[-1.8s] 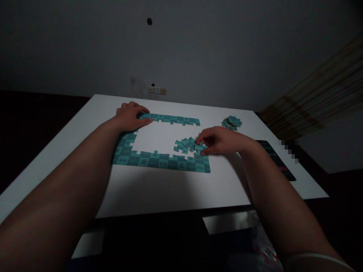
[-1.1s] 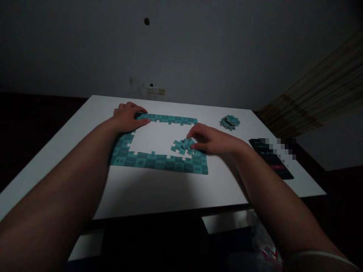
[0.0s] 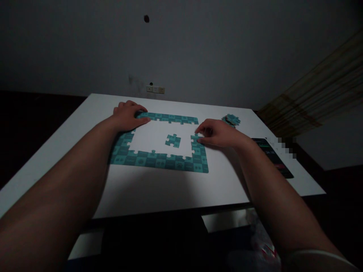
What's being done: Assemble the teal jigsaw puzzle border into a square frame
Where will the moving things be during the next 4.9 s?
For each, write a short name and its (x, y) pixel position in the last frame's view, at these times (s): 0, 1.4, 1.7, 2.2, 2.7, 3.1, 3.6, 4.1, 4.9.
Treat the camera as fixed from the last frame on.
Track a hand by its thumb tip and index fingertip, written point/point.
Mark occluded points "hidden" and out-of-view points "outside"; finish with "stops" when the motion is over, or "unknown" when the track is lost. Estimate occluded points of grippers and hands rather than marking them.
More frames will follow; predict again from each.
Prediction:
teal jigsaw edge piece: (174, 141) (196, 128) (196, 128) (195, 128) (196, 128) (195, 129) (196, 129) stops
left hand: (150, 119)/(146, 112) (149, 118)/(145, 112) (151, 119)/(145, 112) (148, 118)/(145, 112) (152, 121)/(148, 112) (154, 122)/(149, 113) (152, 121)/(151, 114) stops
right hand: (198, 140)/(195, 135) (193, 128)/(192, 124) (192, 130)/(194, 128) (193, 132)/(191, 125) (197, 132)/(192, 123) (195, 133)/(192, 125) (194, 132)/(192, 127) (195, 133)/(194, 131) (193, 134)/(194, 131)

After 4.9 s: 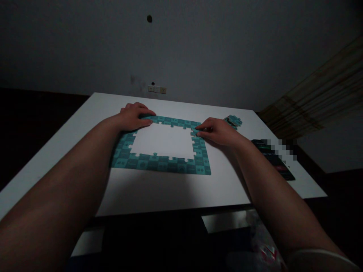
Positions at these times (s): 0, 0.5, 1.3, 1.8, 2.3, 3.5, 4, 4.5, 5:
right hand: (195, 135)/(195, 132) (194, 134)/(195, 131) (196, 134)/(195, 131) (196, 131)/(194, 129) (200, 134)/(194, 127) (191, 144)/(190, 133) (195, 143)/(193, 135) (197, 140)/(195, 132) (198, 140)/(197, 131)

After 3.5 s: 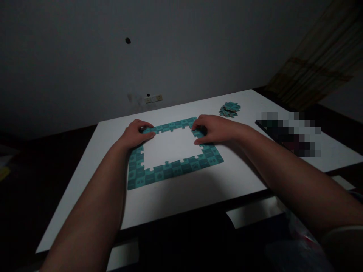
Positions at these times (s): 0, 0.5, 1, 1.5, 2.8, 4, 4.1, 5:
left hand: (155, 134)/(153, 129) (154, 134)/(153, 129) (154, 134)/(152, 129) (156, 131)/(154, 126) (188, 133)/(191, 122) (194, 133)/(195, 124) stops
right hand: (194, 144)/(191, 133) (198, 141)/(193, 134) (199, 138)/(195, 130) (200, 137)/(197, 129) (204, 132)/(204, 130) (195, 119)/(199, 123) (195, 119)/(198, 123) unknown

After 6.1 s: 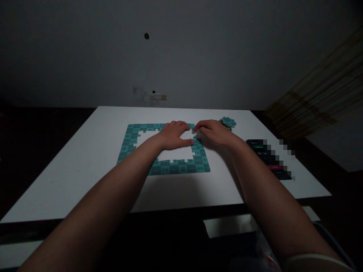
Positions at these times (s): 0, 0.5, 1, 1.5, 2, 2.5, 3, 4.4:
teal jigsaw edge piece: (199, 134) (196, 139) (197, 139) (198, 140) (199, 139) (196, 138) (195, 139) (190, 134)
left hand: (192, 143)/(191, 131) (192, 151)/(192, 130) (193, 153)/(194, 130) (194, 158)/(193, 130) (194, 158)/(193, 131) (195, 159)/(194, 131) (197, 159)/(194, 130) (188, 155)/(187, 126)
right hand: (197, 130)/(193, 133) (193, 142)/(194, 139) (195, 144)/(192, 142) (195, 145)/(197, 144) (195, 144)/(199, 141) (193, 142)/(195, 141) (194, 143)/(199, 144) (190, 137)/(195, 132)

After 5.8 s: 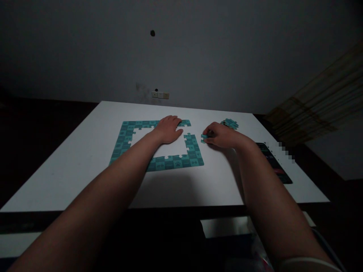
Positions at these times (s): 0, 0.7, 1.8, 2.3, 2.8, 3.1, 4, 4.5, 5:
teal jigsaw edge piece: (205, 138) (192, 129) (185, 129) (187, 130) (187, 130) (187, 130) (197, 143) stops
left hand: (182, 131)/(182, 121) (182, 130)/(186, 125) (179, 126)/(183, 123) (182, 128)/(186, 127) (185, 129)/(187, 128) (192, 136)/(193, 127) (194, 140)/(198, 130) (147, 134)/(148, 124) (127, 139)/(129, 129)
right hand: (204, 142)/(204, 138) (195, 129)/(194, 122) (190, 130)/(186, 128) stops

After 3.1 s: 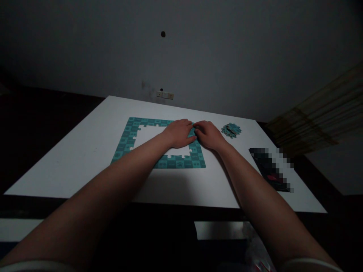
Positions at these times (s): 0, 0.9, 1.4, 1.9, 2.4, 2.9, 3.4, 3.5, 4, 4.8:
teal jigsaw edge piece: (192, 131) (203, 143) (203, 143) (203, 143) (203, 143) (203, 143) (203, 143) (203, 143) (203, 143) hidden
pile of teal jigsaw pieces: (231, 131) (231, 131) (231, 131) (228, 127) (221, 144) (218, 136) (205, 120) (202, 122) (201, 124) (204, 126)
left hand: (195, 137)/(196, 128) (197, 141)/(201, 132) (152, 131)/(154, 122) (132, 134)/(134, 125) (134, 134)/(132, 125) (140, 134)/(138, 125) (149, 116)/(150, 117) (152, 119)/(153, 118) (158, 123)/(162, 120) (166, 133)/(169, 133)

